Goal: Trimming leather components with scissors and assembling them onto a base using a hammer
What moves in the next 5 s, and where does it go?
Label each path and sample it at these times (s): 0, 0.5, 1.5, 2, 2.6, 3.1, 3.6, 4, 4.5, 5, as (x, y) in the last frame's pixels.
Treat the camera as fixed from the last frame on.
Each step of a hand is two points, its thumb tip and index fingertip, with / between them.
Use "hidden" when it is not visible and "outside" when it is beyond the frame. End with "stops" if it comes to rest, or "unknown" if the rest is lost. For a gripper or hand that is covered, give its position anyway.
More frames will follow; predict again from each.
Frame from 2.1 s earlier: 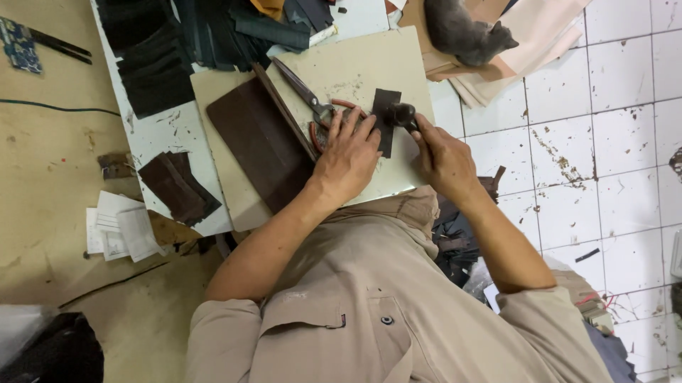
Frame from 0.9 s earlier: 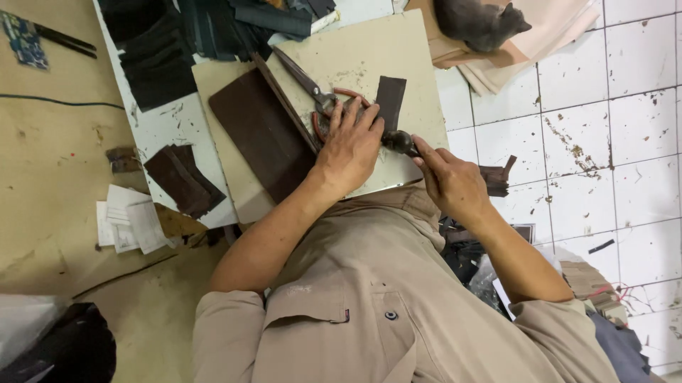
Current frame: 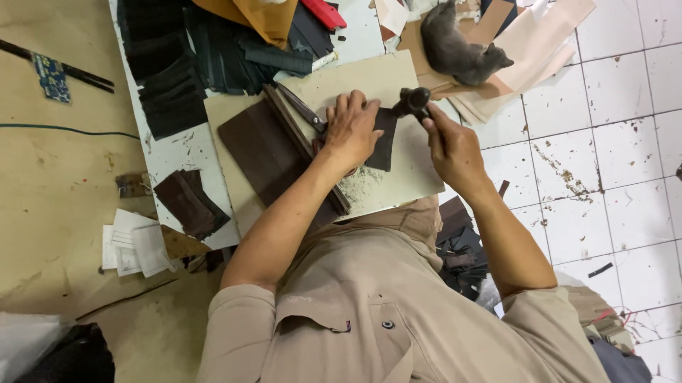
dark metal hammer: (424, 115) (416, 123) (420, 154) (390, 112) (384, 117) (387, 106) stops
orange-handled scissors: (318, 123) (318, 123) (318, 123) (318, 123) (318, 123) (318, 123) (316, 131) (341, 121) stops
large brown folding base: (272, 152) (272, 152) (272, 152) (272, 152) (272, 152) (272, 152) (272, 152) (272, 152) (292, 174) (295, 173)
small dark brown leather piece: (383, 138) (383, 138) (383, 112) (193, 202) (197, 176) (211, 165) stops
small dark brown leather piece: (185, 203) (185, 203) (185, 203) (185, 203) (185, 203) (185, 203) (185, 208) (212, 219) (304, 178) (310, 178)
left hand: (380, 133)/(376, 104) (379, 133)/(376, 107) (375, 119)/(369, 92) (171, 210)/(147, 200) (172, 179)/(143, 166) (171, 196)/(146, 180) (175, 201)/(147, 191) (196, 217)/(170, 211) (302, 188)/(288, 162) (309, 182)/(300, 167)
right hand: (426, 122)/(423, 104) (417, 132)/(419, 114) (414, 167)/(414, 147) (383, 129)/(382, 110) (350, 136)/(344, 116) (326, 140)/(328, 115) (320, 164)/(302, 149) (329, 163)/(326, 144) (339, 187)/(326, 154) (329, 196)/(333, 149)

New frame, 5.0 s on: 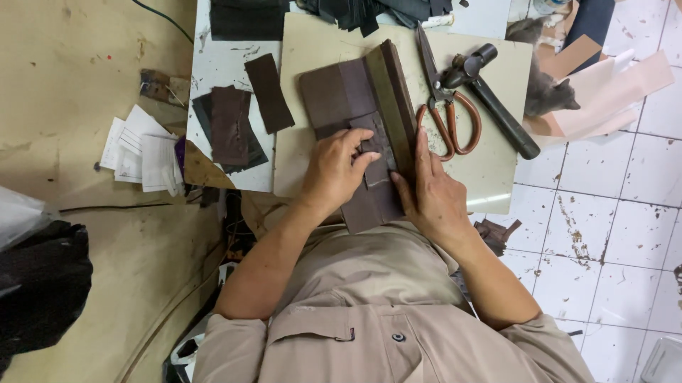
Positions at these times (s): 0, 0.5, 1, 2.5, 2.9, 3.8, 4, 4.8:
dark metal hammer: (490, 100) (490, 100) (490, 100) (490, 100) (490, 100) (490, 100) (490, 100) (550, 87)
large brown folding base: (363, 138) (363, 133) (363, 131) (342, 135) (356, 144) (359, 126) stops
small dark brown leather piece: (372, 150) (373, 152) (376, 150) hidden (364, 155) (361, 154) (363, 149) (504, 99)
left hand: (374, 155)/(372, 134) (377, 160)/(373, 137) (377, 163)/(375, 139) (362, 170)/(364, 149) (356, 143)/(343, 92) (364, 141)/(362, 114) (358, 139)/(357, 122) (491, 131)/(502, 130)
right hand: (395, 179)/(422, 127) (395, 179)/(423, 126) (396, 180)/(421, 126) (341, 184)/(329, 88) (396, 198)/(414, 124) (423, 157)/(422, 129) (433, 140)/(446, 112) (546, 106)/(552, 88)

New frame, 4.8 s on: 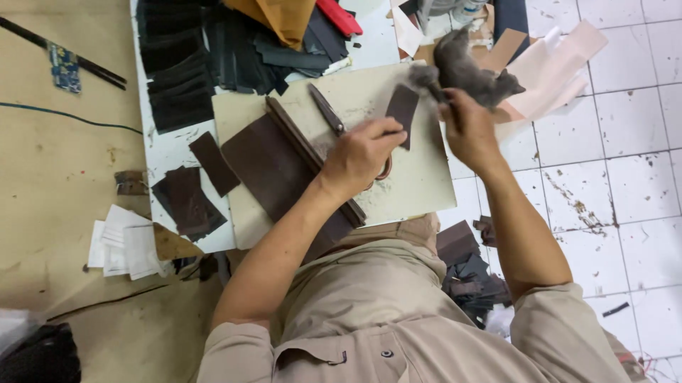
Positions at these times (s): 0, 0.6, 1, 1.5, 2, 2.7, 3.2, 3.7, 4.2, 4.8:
dark metal hammer: (438, 94) (439, 126) (438, 136) (434, 157) (434, 179) (433, 159) (435, 136) (440, 124) (433, 139) (436, 165)
small dark brown leather piece: (401, 115) (400, 145) stops
left hand: (396, 144)/(403, 141) (408, 177)/(405, 167) (402, 170)/(399, 159) (401, 170)/(398, 161) (401, 172)/(397, 163) (398, 176)/(396, 162) (400, 175)/(397, 160) (398, 173)/(396, 162) (389, 156)/(391, 143) (391, 145)/(389, 118)
right hand: (442, 109)/(441, 93) (443, 139)/(441, 114) (445, 146)/(440, 123) (444, 168)/(435, 146) (442, 189)/(434, 167) (441, 171)/(434, 147) (442, 146)/(436, 122) (446, 135)/(441, 112) (441, 148)/(435, 126) (442, 175)/(435, 152)

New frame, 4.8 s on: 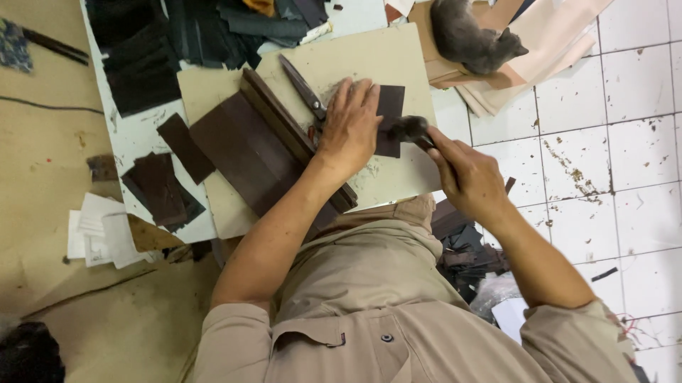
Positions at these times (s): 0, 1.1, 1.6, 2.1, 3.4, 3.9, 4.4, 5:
dark metal hammer: (426, 143) (423, 69) (381, 82) (389, 88) stops
large brown folding base: (266, 152) (266, 152) (266, 152) (273, 164) (283, 164) (278, 161) stops
small dark brown leather piece: (389, 120) (363, 124) (164, 157) (181, 148) stops
small dark brown leather piece: (161, 189) (161, 189) (162, 185) (163, 181) (154, 205) (274, 166) (275, 163) (278, 161)
left hand: (379, 119)/(376, 88) (342, 140)/(329, 133) (146, 171)/(128, 160) (172, 178)/(142, 181) (140, 217)/(149, 212) (286, 185)/(268, 154) (284, 175)/(276, 155) (290, 170)/(280, 150)
right hand: (433, 154)/(426, 128) (422, 91)/(415, 61) (366, 102)/(363, 74) (297, 178)/(284, 141) (311, 177)/(296, 140) (315, 176)/(300, 138) (318, 184)/(308, 135) (313, 185)/(314, 131)

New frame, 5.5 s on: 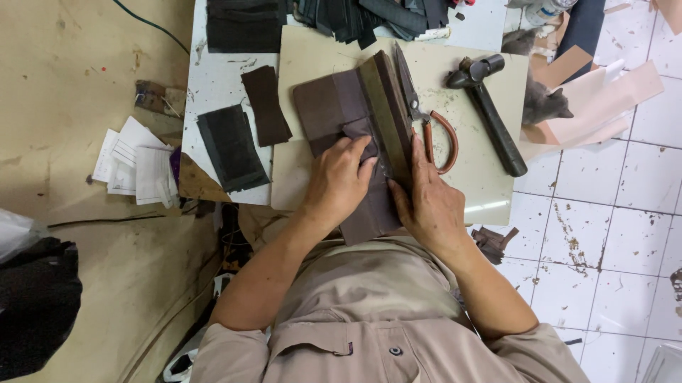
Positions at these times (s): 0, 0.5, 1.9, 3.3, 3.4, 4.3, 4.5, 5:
large brown folding base: (357, 146) (358, 147) (355, 145) (342, 144) (345, 150) (364, 153) (363, 155) (362, 138)
small dark brown leather piece: (364, 150) (366, 153) (366, 153) hidden hidden hidden (388, 154) (396, 173)
left hand: (373, 161)/(369, 138) (368, 147)/(367, 124) (374, 173)/(371, 144) (347, 173)/(360, 150) (352, 175)/(360, 155) (405, 156)/(376, 113) (401, 145)/(383, 133) (385, 175)/(356, 125)
right hand: (391, 185)/(417, 133) (391, 185)/(416, 133) (389, 179)/(409, 116) (371, 215)/(343, 116) (349, 194)/(342, 87) (411, 198)/(424, 137) (410, 200)/(422, 138) (407, 203)/(416, 158)

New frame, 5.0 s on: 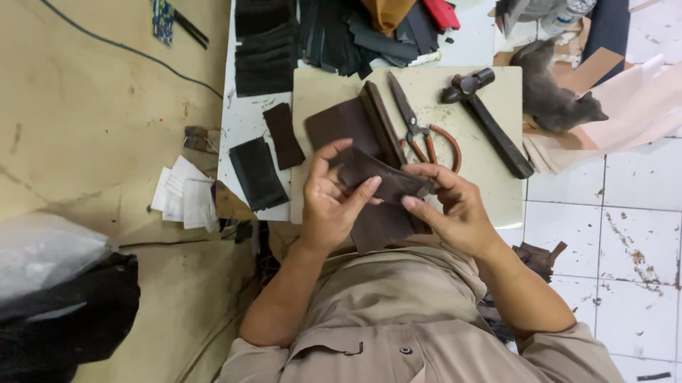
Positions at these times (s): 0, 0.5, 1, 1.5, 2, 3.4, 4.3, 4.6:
dark metal hammer: (487, 120) (487, 120) (485, 118) (551, 114) (525, 128) (508, 164) (507, 174) (501, 156)
small dark brown leather piece: (385, 179) (420, 183) (433, 169) (481, 132) (480, 130) (479, 135) stops
left hand: (374, 181)/(347, 141) (397, 175)/(392, 165) (411, 163)/(406, 156) (472, 166)/(483, 157) (486, 188)/(488, 152) (471, 183)/(470, 159) (461, 177)/(469, 160) (461, 179)/(468, 161)
right hand: (398, 205)/(402, 164) (434, 189)/(436, 171) (484, 138)/(503, 110) (565, 123)/(561, 111) (536, 131)/(540, 108) (524, 171)/(522, 145) (522, 183)/(521, 156) (517, 160)/(515, 135)

